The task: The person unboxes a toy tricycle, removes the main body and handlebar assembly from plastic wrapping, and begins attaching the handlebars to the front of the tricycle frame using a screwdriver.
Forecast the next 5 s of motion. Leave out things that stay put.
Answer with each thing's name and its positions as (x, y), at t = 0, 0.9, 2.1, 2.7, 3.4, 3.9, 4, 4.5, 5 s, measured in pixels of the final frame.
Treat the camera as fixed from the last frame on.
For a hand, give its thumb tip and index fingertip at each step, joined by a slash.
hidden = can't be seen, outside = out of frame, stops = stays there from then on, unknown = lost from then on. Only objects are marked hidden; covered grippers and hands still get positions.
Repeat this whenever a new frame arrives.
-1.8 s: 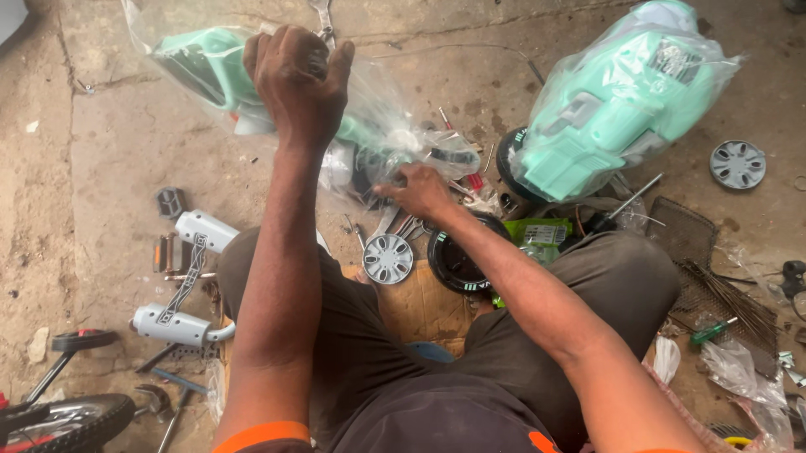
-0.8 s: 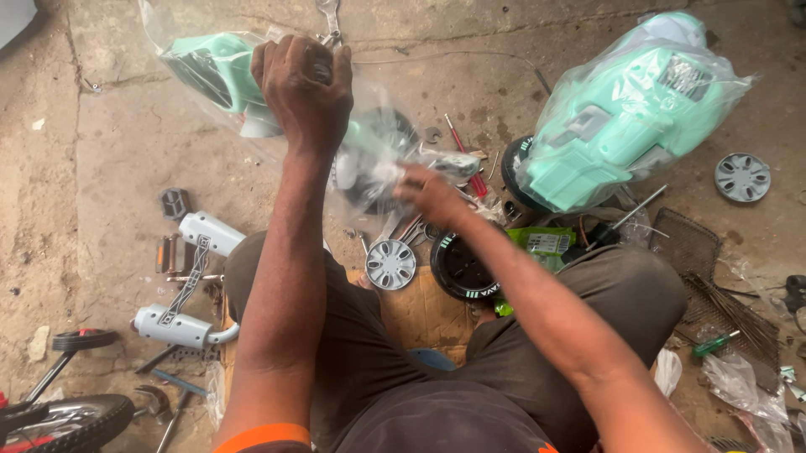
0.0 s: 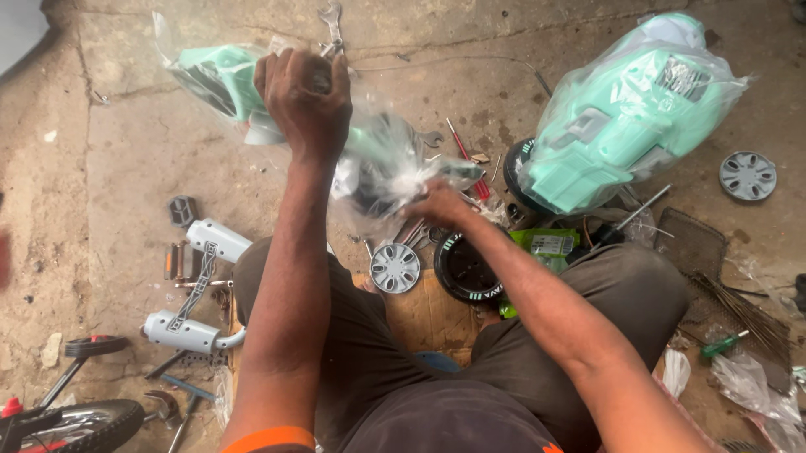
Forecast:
mint green tricycle handlebar and fork assembly: (302, 123) (308, 122) (319, 113) (355, 98) (388, 98) (390, 130) (391, 135) (380, 146) (420, 126)
large clear plastic bag: (359, 148) (367, 156) (361, 147) (366, 121) (386, 131) (392, 149) (398, 148) (372, 156) (256, 136)
left hand: (339, 57)/(325, 75) (343, 56)/(324, 75) (387, 81)/(363, 80) (455, 83)/(447, 78) outside/(363, 17) outside (242, 2)/(253, 7) (156, 17)/(182, 34) (47, 158)/(30, 146)
right hand: (396, 215)/(401, 208) (446, 258)/(438, 241) (384, 154)/(376, 151) (426, 68)/(405, 56) (398, 125)/(400, 101) (429, 164)/(423, 143) (432, 174)/(424, 153) (421, 190)/(414, 167) (455, 151)/(460, 124)

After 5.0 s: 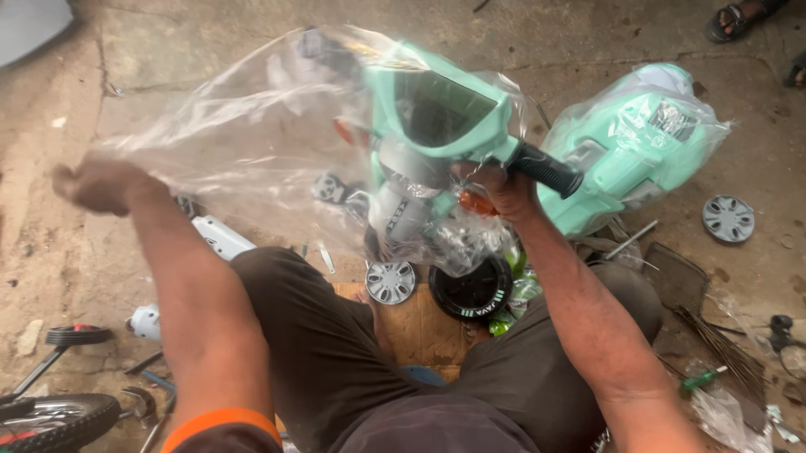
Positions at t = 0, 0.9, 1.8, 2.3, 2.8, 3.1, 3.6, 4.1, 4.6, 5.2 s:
mint green tricycle handlebar and fork assembly: (431, 145) (410, 155) (336, 205) (355, 258) (358, 209) (379, 132) (366, 122) (329, 131) (320, 138) (306, 136)
large clear plastic bag: (277, 138) (295, 159) (408, 129) stops
left hand: (68, 142)/(52, 129) (214, 124)/(214, 124) (248, 134)/(303, 140) (279, 147)/(306, 140) (335, 73)/(329, 60) (254, 180)/(273, 188) (389, 174)/(390, 168) (347, 148)/(356, 149) (342, 147)/(350, 153) (324, 145)/(339, 154)
right hand: (461, 170)/(468, 146) (431, 183)/(432, 167) (395, 208)/(382, 188) (391, 252)/(375, 202) (383, 225)/(393, 211) (392, 152)/(402, 165) (384, 147)/(390, 157) (425, 156)/(428, 149) (378, 190)/(375, 173) (364, 186)/(357, 172)

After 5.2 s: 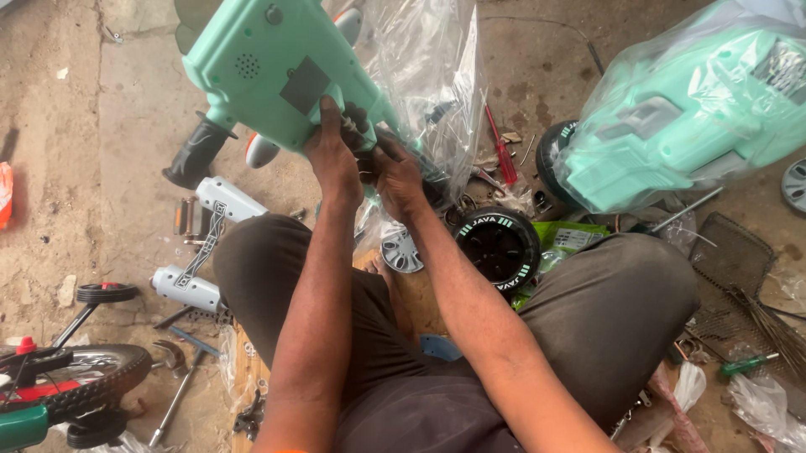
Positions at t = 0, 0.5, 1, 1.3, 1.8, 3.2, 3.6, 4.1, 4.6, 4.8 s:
mint green tricycle handlebar and fork assembly: (306, 88) (301, 89) (302, 92) (301, 93) (283, 97) (289, 98) (323, 87) (342, 79) (332, 86) (338, 85)
red Y-shaped socket wrench: hidden hidden hidden hidden (359, 168) (362, 168) (385, 163) (405, 156) hidden hidden
left hand: (327, 99)/(347, 109) (321, 103)/(342, 108) (324, 103)/(346, 111) (321, 102)/(344, 110) (302, 102)/(323, 114) (309, 107)/(336, 119) (345, 101)/(371, 112) (379, 100)/(393, 113) (385, 110)/(380, 100) (390, 110)/(382, 99)
right hand: (378, 145)/(370, 128) (370, 146)/(361, 137) (375, 143)/(367, 150) (381, 142)/(368, 152) (370, 142)/(356, 155) (373, 142)/(357, 148) (391, 145)/(379, 147) (392, 154)/(400, 150) (387, 157)/(398, 154) (388, 153)/(401, 158)

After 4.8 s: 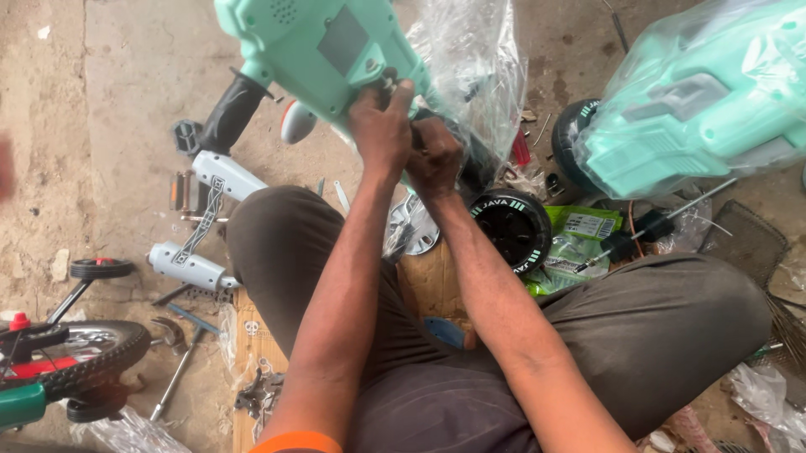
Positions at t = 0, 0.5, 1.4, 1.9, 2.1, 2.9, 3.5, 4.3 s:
mint green tricycle handlebar and fork assembly: (349, 53) (356, 57) (256, 38) (227, 14) (246, 16) outside (206, 21) (339, 50)
red Y-shaped socket wrench: hidden hidden (516, 127) (536, 259) stops
left hand: (404, 82)/(395, 70) (403, 80)/(390, 68) (253, 5)/(278, 18) outside outside outside outside (336, 9)/(387, 47)
right hand: (399, 130)/(412, 135) (401, 135)/(404, 135) (515, 97)/(509, 100) (430, 197)/(439, 195) (412, 206)/(414, 198) (526, 211)/(546, 198) (523, 194)/(527, 192) (440, 70)/(440, 72)

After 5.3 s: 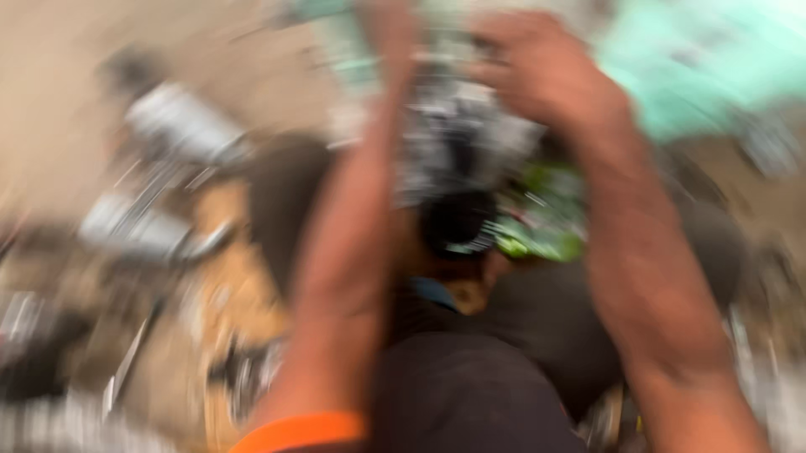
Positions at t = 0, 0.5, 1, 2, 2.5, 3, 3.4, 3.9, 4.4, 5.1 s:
mint green tricycle handlebar and fork assembly: (378, 44) (380, 89) (375, 4) outside outside (311, 57) (355, 100) (363, 101) (358, 104) (368, 105)
metal pliers: hidden (623, 378) hidden hidden (400, 94) (393, 86) (407, 114) (407, 125) (411, 120) (416, 113)
left hand: outside outside/(442, 33) outside (375, 1)/outside outside (321, 13)/(329, 21) (400, 114)/(380, 94) (383, 91)/(366, 98) (400, 86)/(390, 83) (377, 100)/(376, 104)
right hand: (476, 71)/(479, 40) (591, 71)/(596, 53) (549, 299)/(554, 296) (653, 166)/(633, 149) (389, 96)/(389, 80) (386, 90)/(391, 87) (399, 122)/(405, 97) (393, 133)/(398, 105) (395, 170)/(392, 154) (411, 125)/(416, 106)

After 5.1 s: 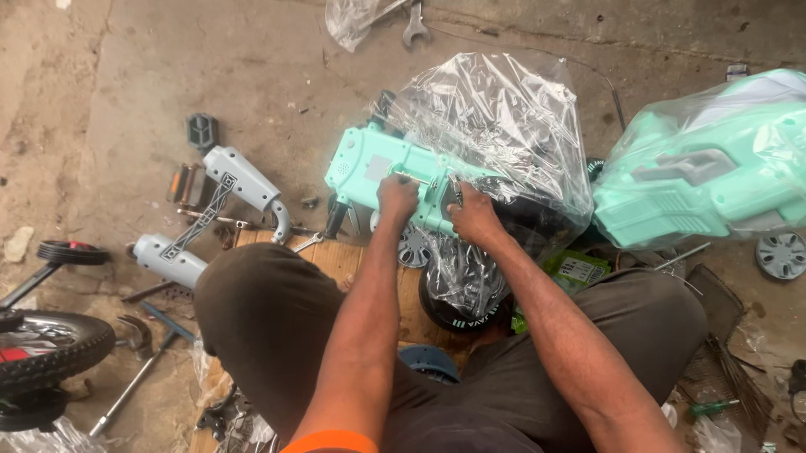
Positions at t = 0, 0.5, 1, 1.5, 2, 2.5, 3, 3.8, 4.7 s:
metal pliers: (455, 193) (461, 216) (468, 224) (465, 207) (463, 211) (462, 208) (465, 210) (463, 211) (460, 206)
left hand: (418, 177)/(416, 180) (420, 185)/(418, 183) (423, 175)/(409, 178) (442, 173)/(438, 166) (439, 165)/(433, 162) (444, 184)/(440, 177) (439, 181)/(436, 184) (437, 181)/(437, 179) (425, 191)/(416, 170)
right hand: (446, 202)/(453, 186) (460, 238)/(456, 226) (467, 240)/(466, 223) (474, 231)/(467, 225) (475, 237)/(464, 220) (479, 233)/(467, 219) (480, 233)/(467, 225) (478, 237)/(465, 229) (472, 240)/(460, 205)

